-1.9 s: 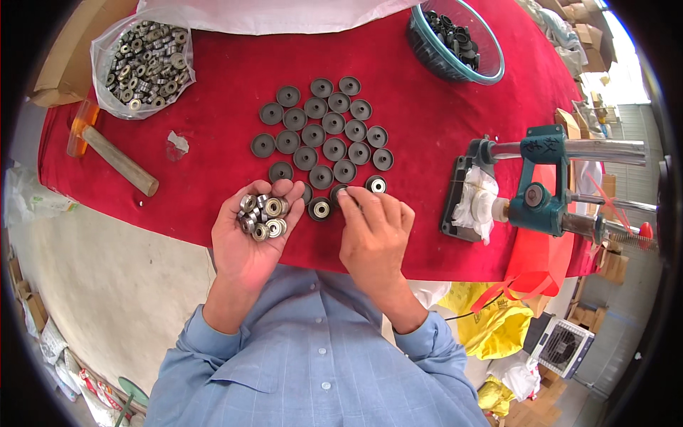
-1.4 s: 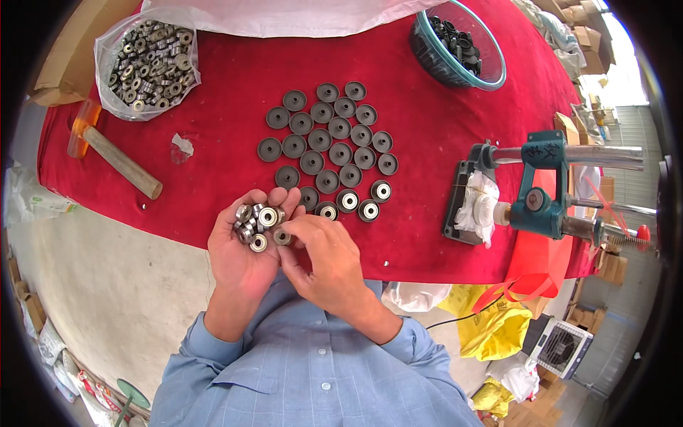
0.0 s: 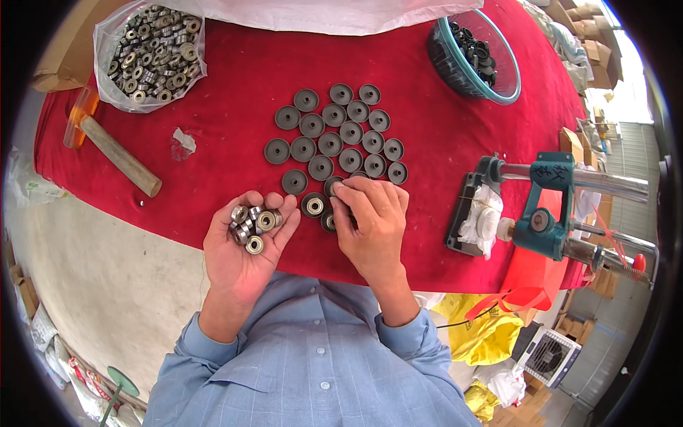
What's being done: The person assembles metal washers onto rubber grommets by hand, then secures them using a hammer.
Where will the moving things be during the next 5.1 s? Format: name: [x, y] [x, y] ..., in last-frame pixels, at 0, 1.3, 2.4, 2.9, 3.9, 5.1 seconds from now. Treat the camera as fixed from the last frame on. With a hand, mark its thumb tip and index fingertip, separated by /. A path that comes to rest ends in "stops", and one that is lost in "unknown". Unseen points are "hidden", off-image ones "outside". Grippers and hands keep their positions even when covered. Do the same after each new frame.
handful of metal bearings: [253, 226] [252, 227] [274, 233] [275, 233] [285, 252] [283, 247]
left hand: [232, 200]/[252, 201] [229, 202]/[251, 199] [255, 206]/[282, 201] [255, 205]/[284, 201] [272, 218]/[305, 209] [269, 215]/[306, 205]
right hand: [337, 199]/[339, 187] [319, 229]/[309, 206] [362, 190]/[363, 178] [361, 210]/[356, 181] [303, 242]/[304, 236] [377, 193]/[373, 172]

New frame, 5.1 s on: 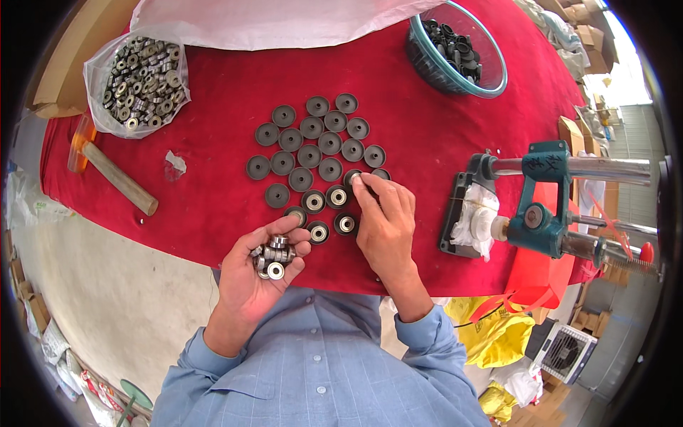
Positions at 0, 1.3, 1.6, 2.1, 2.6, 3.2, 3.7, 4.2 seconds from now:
silver metal bearing: hidden hidden hidden hidden [295, 254] [371, 155] stops
right hand: [363, 200]/[357, 179] [385, 185]/[387, 170] [381, 191]/[379, 175] [391, 194]/[387, 168] [301, 258]/[294, 246] [377, 166]/[377, 154] [391, 186]/[377, 152] [402, 187]/[392, 146]

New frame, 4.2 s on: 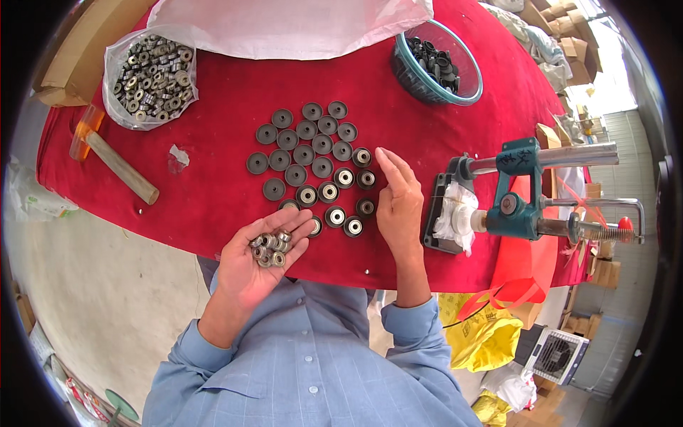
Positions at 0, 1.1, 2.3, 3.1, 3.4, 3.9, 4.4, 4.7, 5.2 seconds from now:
handful of metal bearings: [271, 249] [266, 251] [268, 250] [257, 248] stops
silver metal bearing: hidden [281, 242] [342, 152] stops
silver metal bearing: hidden hidden hidden [300, 231] [324, 165] stops
left hand: [259, 220]/[294, 209] [253, 222]/[289, 205] [256, 220]/[292, 207] [239, 225]/[269, 206] [234, 224]/[265, 208] [236, 225]/[269, 208] [239, 220]/[270, 204] stops
right hand: [387, 189]/[379, 150] [293, 247]/[285, 229] [353, 176]/[343, 154] [299, 237]/[300, 222] [327, 174]/[332, 164] [334, 192]/[326, 167] [334, 191]/[329, 168] [288, 242]/[278, 221] [306, 197]/[304, 180]

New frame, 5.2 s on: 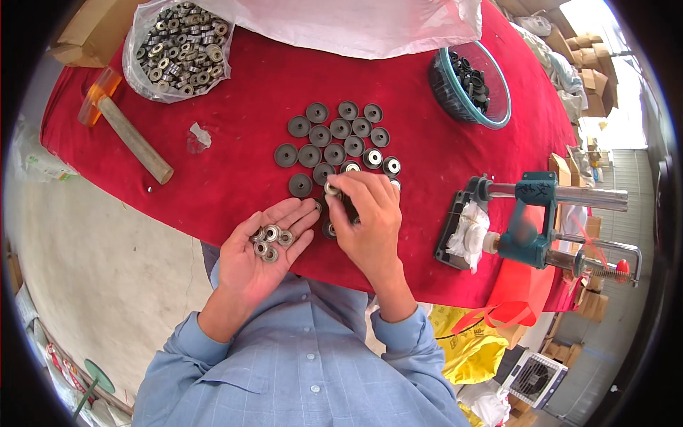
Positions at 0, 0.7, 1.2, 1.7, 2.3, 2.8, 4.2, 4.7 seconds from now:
handful of metal bearings: [270, 241] [269, 242] [263, 244] [243, 239] [242, 236] [255, 246] [265, 245] [265, 243]
silver metal bearing: [332, 188] [323, 174] stops
silver metal bearing: hidden hidden [279, 236] [301, 184] stops
silver metal bearing: hidden hidden hidden hidden hidden [267, 237] [286, 157] [286, 157]
left hand: [255, 213]/[295, 200] [252, 213]/[295, 201] [252, 212]/[295, 195] [227, 211]/[262, 200] [226, 207]/[262, 192] [244, 213]/[285, 195] [243, 210]/[277, 217] [244, 213]/[278, 220]
right hand: [331, 197]/[333, 180] [329, 194]/[324, 173] [283, 248]/[279, 229] [302, 196]/[302, 184] [306, 207]/[301, 182] [272, 243]/[260, 226] [319, 163]/[317, 151] [326, 181]/[315, 156]

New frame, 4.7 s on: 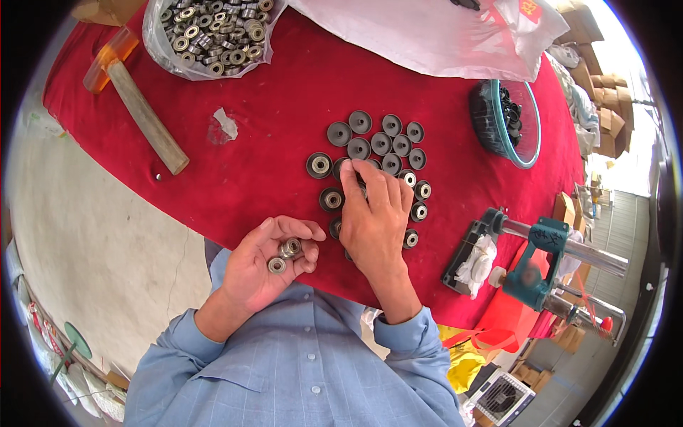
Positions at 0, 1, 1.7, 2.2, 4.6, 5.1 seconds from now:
handful of metal bearings: [285, 254] [285, 254] [284, 256] [285, 257] [279, 267] [279, 267]
silver metal bearing: hidden hidden [313, 236] [374, 168] stops
left hand: [263, 217]/[302, 233] [259, 215]/[298, 228] [256, 211]/[309, 204] [260, 213]/[314, 211] stops
right hand: [353, 193]/[348, 167] [323, 199]/[318, 169] [321, 240]/[314, 227] [377, 174]/[376, 162] [394, 170]/[399, 162] [395, 172]/[395, 159]

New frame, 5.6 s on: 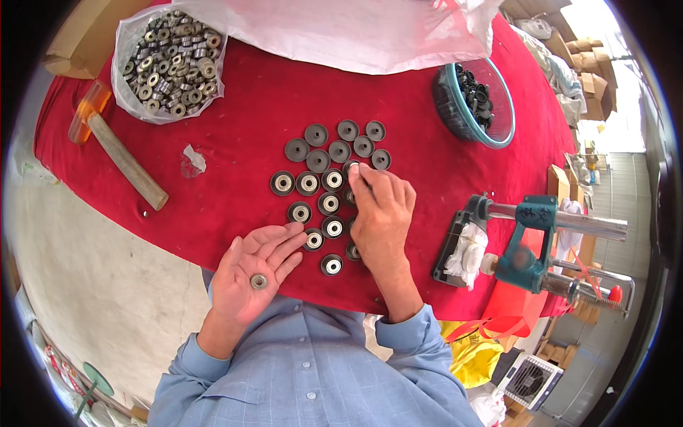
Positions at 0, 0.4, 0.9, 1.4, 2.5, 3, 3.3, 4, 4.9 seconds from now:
handful of metal bearings: [258, 281] [260, 285] [389, 179] [379, 156] [377, 155] [380, 160] [380, 160] [380, 160] hidden
small handful of metal bearings: hidden hidden hidden hidden hidden hidden [174, 24] [314, 202] [261, 204]
silver metal bearing: hidden hidden hidden hidden hidden hidden hidden [347, 182] [360, 144]
left hand: [234, 237]/[281, 227] [233, 236]/[280, 227] [253, 221]/[287, 205] [233, 222]/[250, 215] [209, 60]/[199, 29] [209, 38]/[202, 31] [194, 14]/[187, 11] [327, 160]/[342, 172] [262, 170]/[279, 179]
right hand: [364, 194]/[354, 169] [316, 251]/[310, 226] [375, 185]/[386, 176] [371, 162]/[378, 156] [370, 184]/[374, 151] [392, 174]/[389, 162] [395, 169]/[391, 158] [357, 190]/[358, 174] [366, 157]/[362, 148]

